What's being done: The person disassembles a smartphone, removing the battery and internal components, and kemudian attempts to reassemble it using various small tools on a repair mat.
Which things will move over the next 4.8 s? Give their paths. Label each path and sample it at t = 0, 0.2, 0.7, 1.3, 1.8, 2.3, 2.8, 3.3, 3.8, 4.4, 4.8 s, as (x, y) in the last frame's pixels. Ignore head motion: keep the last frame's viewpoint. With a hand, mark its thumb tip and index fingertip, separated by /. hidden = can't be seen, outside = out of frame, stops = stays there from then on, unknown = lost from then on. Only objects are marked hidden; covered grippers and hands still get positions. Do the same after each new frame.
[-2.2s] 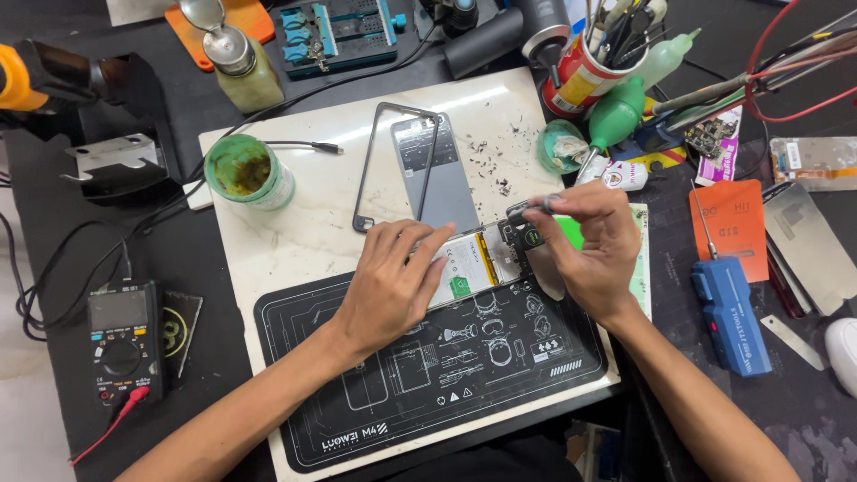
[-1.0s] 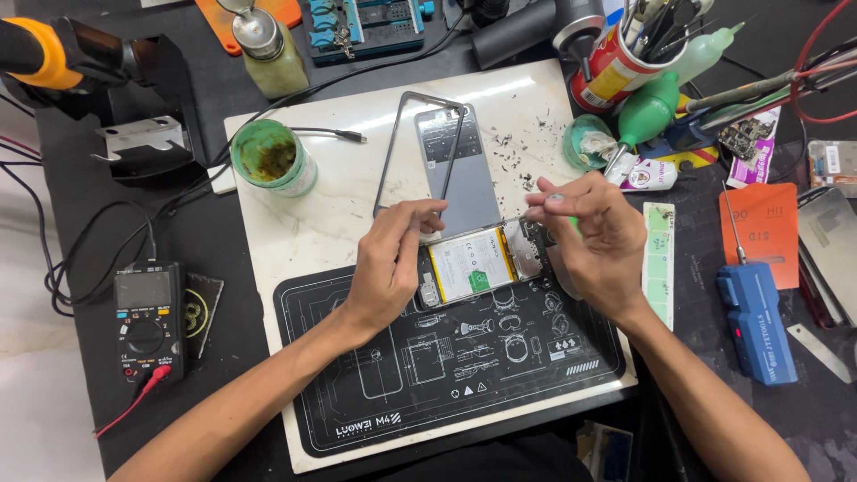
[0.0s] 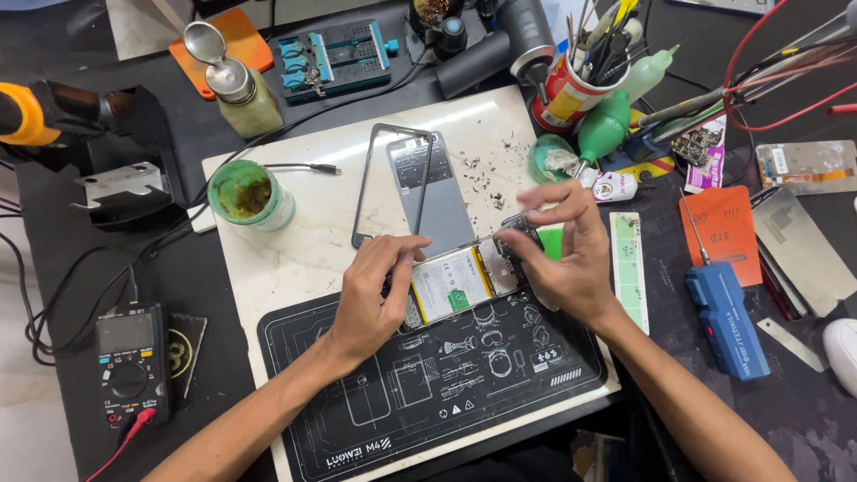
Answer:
opened smartphone chassis: (455, 281) (455, 281) (455, 281) (455, 281) (455, 281) (455, 281) (455, 281) (455, 281) (489, 296) (512, 309) (503, 310)
white battery with yellow edges: (450, 284) (450, 284) (450, 284) (450, 284) (450, 284) (450, 284) (450, 284) (450, 284) (488, 300) (514, 322) (505, 329)
black precision screwdriver: (522, 220) (518, 219) (521, 223) (521, 227) (601, 220) (717, 282) (695, 294) (689, 292) stops
silver motherboard shield plate: (498, 266) (498, 266) (498, 266) (498, 266) (498, 266) (498, 266) (498, 266) (498, 266) (517, 276) (521, 257) (511, 263)
left hand: (410, 255)/(424, 243) (411, 256)/(423, 243) (412, 260)/(424, 246) (427, 258)/(435, 244) (558, 258)/(551, 250) (648, 313)/(660, 301) (539, 289)/(535, 241) (484, 314)/(489, 237) (498, 299)/(478, 289) (536, 299)/(524, 277) (524, 303)/(517, 281)
right hand: (507, 239)/(535, 217) (514, 237)/(530, 220) (515, 234)/(534, 218) (532, 238)/(540, 223) (616, 229)/(643, 202) (710, 256)/(712, 229) (677, 265)/(681, 248) (632, 257)/(639, 230) (561, 285)/(557, 245) (551, 292)/(553, 229) (536, 298)/(534, 238)

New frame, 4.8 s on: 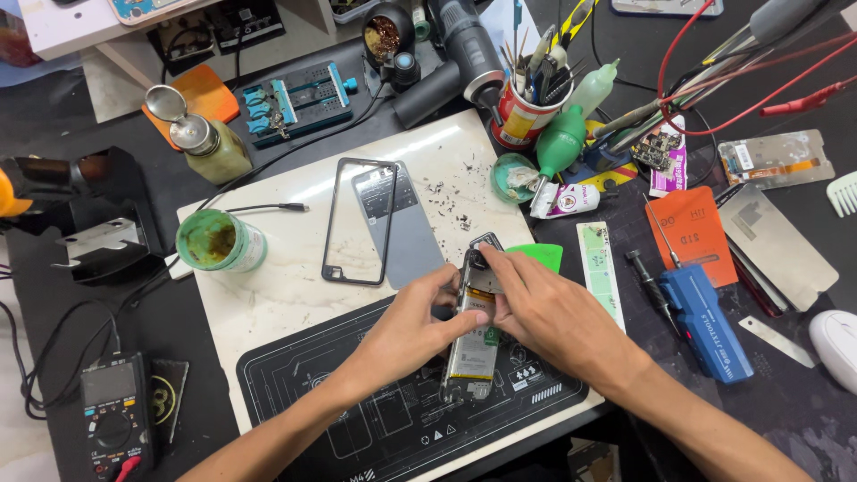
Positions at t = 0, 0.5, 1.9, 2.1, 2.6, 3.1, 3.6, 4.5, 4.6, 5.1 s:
opened smartphone chassis: (474, 323) (473, 321) (486, 304) (518, 309) (481, 303) (447, 333) (444, 328) stops
white battery with yellow edges: (474, 341) (470, 341) (504, 314) (536, 322) (497, 317) (438, 350) (424, 345) (430, 338) stops
black-handled flat metal pry blade: (489, 245) (489, 245) (489, 245) (489, 245) (489, 245) (489, 245) (489, 245) (567, 52) (543, 71) hidden
silver motherboard shield plate: (481, 274) (480, 275) (737, 279) (758, 307) (745, 318) stops
left hand: (484, 315)/(479, 293) (480, 317)/(473, 298) (499, 288)/(502, 281) (531, 295)/(533, 290) (484, 290)/(490, 284) (430, 321)/(439, 317) (424, 314)/(427, 316) (425, 309)/(434, 306) stops
right hand: (498, 308)/(489, 249) (497, 308)/(487, 249) (749, 281)/(740, 266) (773, 304)/(780, 281) (648, 288)/(646, 269) (415, 215)/(402, 195) (438, 222)/(425, 191) (590, 53)/(599, 25) (572, 58)/(562, 42) (530, 285)/(535, 238)

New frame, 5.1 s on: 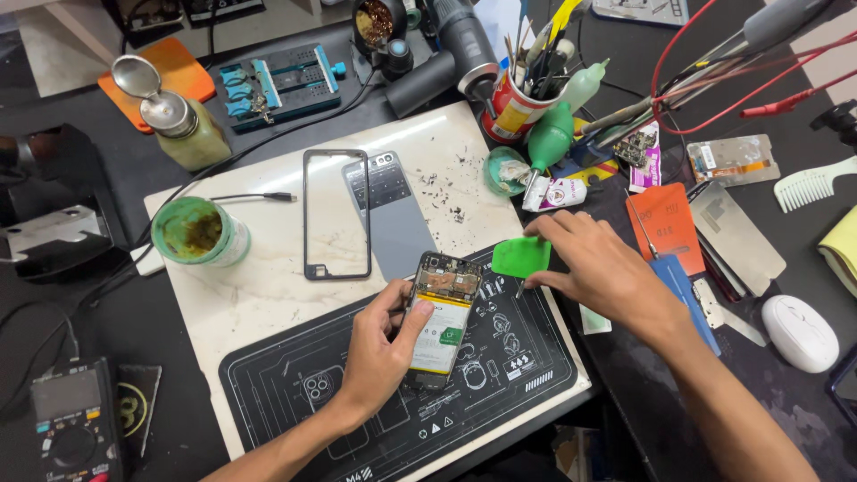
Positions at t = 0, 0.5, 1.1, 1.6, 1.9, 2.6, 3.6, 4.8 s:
opened smartphone chassis: (438, 321) (438, 323) (439, 326) (438, 325) (448, 319) (546, 311) (538, 324) (518, 294)
white battery with yellow edges: (437, 335) (436, 337) (438, 340) (436, 337) (446, 331) (543, 324) (538, 335) (533, 310)
green plastic pry card: (521, 257) (538, 223) (538, 90) stops
left hand: (429, 306)/(436, 300) (428, 309)/(434, 308) (430, 309)/(435, 308) (431, 308)/(434, 308) (437, 305)/(441, 306) (526, 299)/(534, 295) (542, 315)/(547, 296) (528, 293)/(514, 273)
right hand: (529, 280)/(534, 234) (547, 233)/(543, 218) (566, 92)/(553, 73) (601, 123)/(578, 86) (587, 282)/(595, 291) (571, 337)/(550, 308) (574, 306)/(575, 291) (555, 318)/(553, 292)

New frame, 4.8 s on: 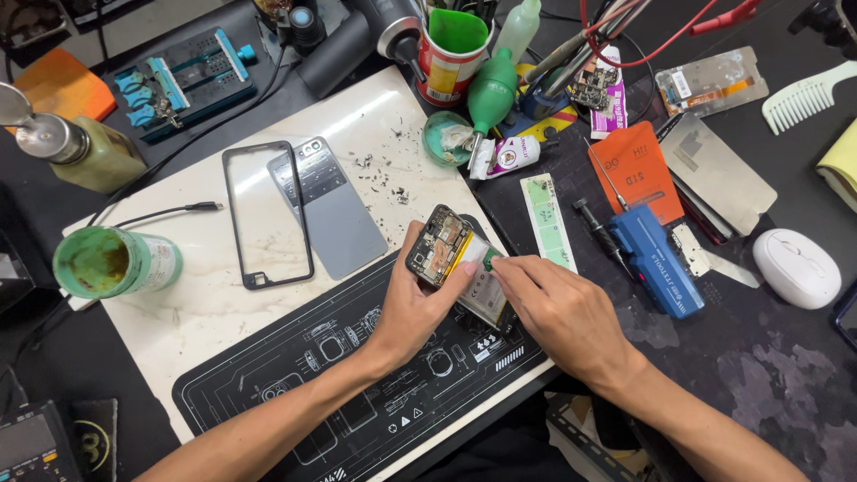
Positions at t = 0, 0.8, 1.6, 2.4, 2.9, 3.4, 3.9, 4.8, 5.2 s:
opened smartphone chassis: (465, 268) (465, 271) (460, 272) (463, 317) (406, 190) (375, 190) (399, 228) (406, 231) (444, 289)
white battery with yellow edges: (482, 283) (486, 285) (488, 285) (460, 330) (454, 289) (447, 247) (441, 203) (466, 211) (513, 163)
left hand: (472, 266)/(458, 247) (477, 268)/(461, 253) (465, 280)/(471, 257) (452, 247)/(506, 277) (373, 203)/(386, 148) (343, 199)/(354, 158) (321, 191)/(364, 162) (329, 166)/(421, 170) (464, 248)/(463, 223)
right hand: (508, 287)/(502, 260) (502, 278)/(503, 257) (511, 264)/(514, 249) (479, 331)/(468, 318) (398, 261)/(389, 253) (382, 256)/(379, 235) (482, 189)/(469, 200) (496, 187)/(493, 193) (539, 141)/(533, 157)

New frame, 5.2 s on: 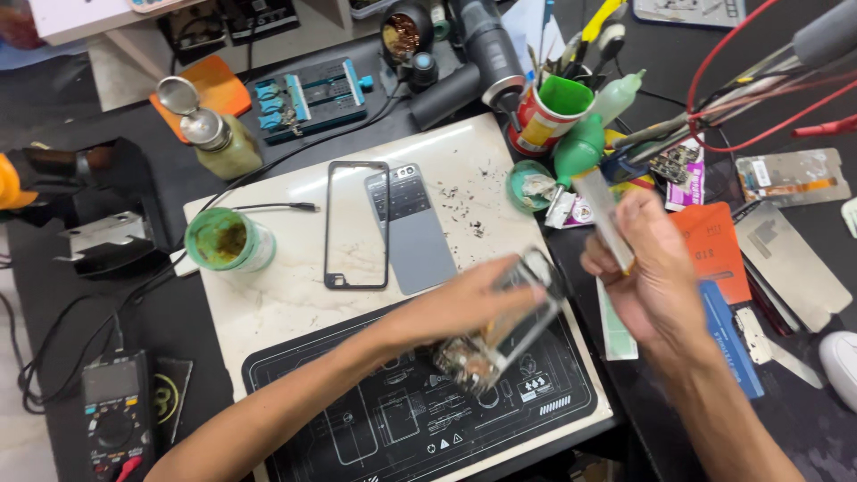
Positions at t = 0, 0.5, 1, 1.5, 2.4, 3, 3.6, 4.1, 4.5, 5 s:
opened smartphone chassis: (502, 324) (499, 363) (497, 353) stops
white battery with yellow edges: (604, 220) (545, 266) (544, 238) (543, 250) (510, 255) (467, 269) (592, 261) outside outside outside
black hollow phone frame: (358, 225) (358, 225) (358, 225) (358, 221) (333, 248) (331, 240) (420, 220) (811, 364) (824, 438) (812, 434)
grey phone back cover: (408, 229) (408, 229) (408, 229) (408, 229) (408, 229) (409, 228) (537, 223) outside outside outside
left hand: (545, 288)/(540, 265) (532, 346)/(512, 320) (500, 300)/(480, 288) (431, 262)/(414, 157) (402, 210)/(378, 166) (394, 177)/(385, 153) (419, 198)/(428, 168) (796, 446)/(856, 435) outside outside
right hand: (636, 205)/(625, 217) (567, 273)/(557, 245) (601, 253)/(570, 224) (581, 266)/(567, 235) (534, 258)/(526, 229) (488, 252)/(475, 243) (590, 246)/(582, 233) outside outside outside

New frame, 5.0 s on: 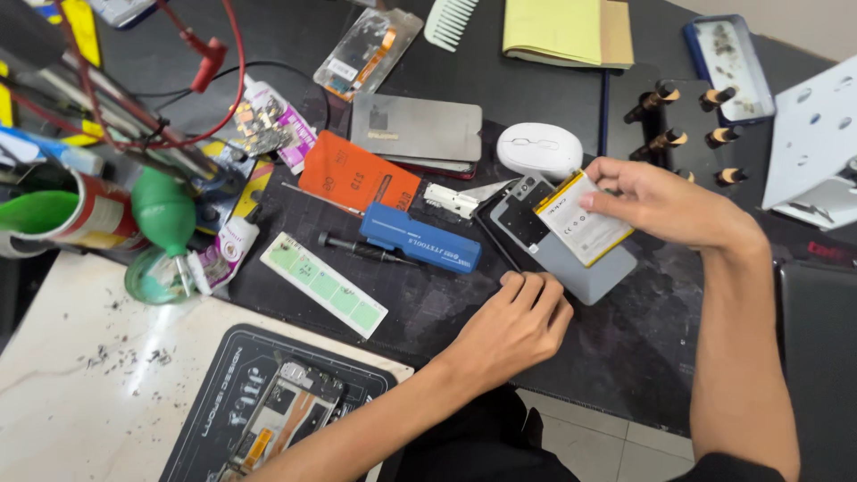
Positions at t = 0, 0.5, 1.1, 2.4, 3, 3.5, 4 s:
opened smartphone chassis: (284, 426) (284, 426) (288, 420) (182, 462) (193, 477) (213, 472) (216, 477)
white battery with yellow edges: (584, 218) (539, 229) (427, 330) stops
black hollow phone frame: (506, 241) (479, 238) hidden hidden hidden hidden hidden
grey phone back cover: (562, 241) (534, 243) (421, 331) stops
left hand: (542, 315)/(545, 290) (510, 330)/(508, 305) outside/(205, 423) outside/(94, 389) outside/(104, 421) outside/(136, 412) outside/(150, 402)
right hand: (584, 202)/(579, 203) (553, 219)/(558, 188) (309, 329)/(321, 309) (195, 425)/(187, 413) (179, 470)/(137, 468) (179, 477)/(159, 455) (160, 447)/(139, 434)

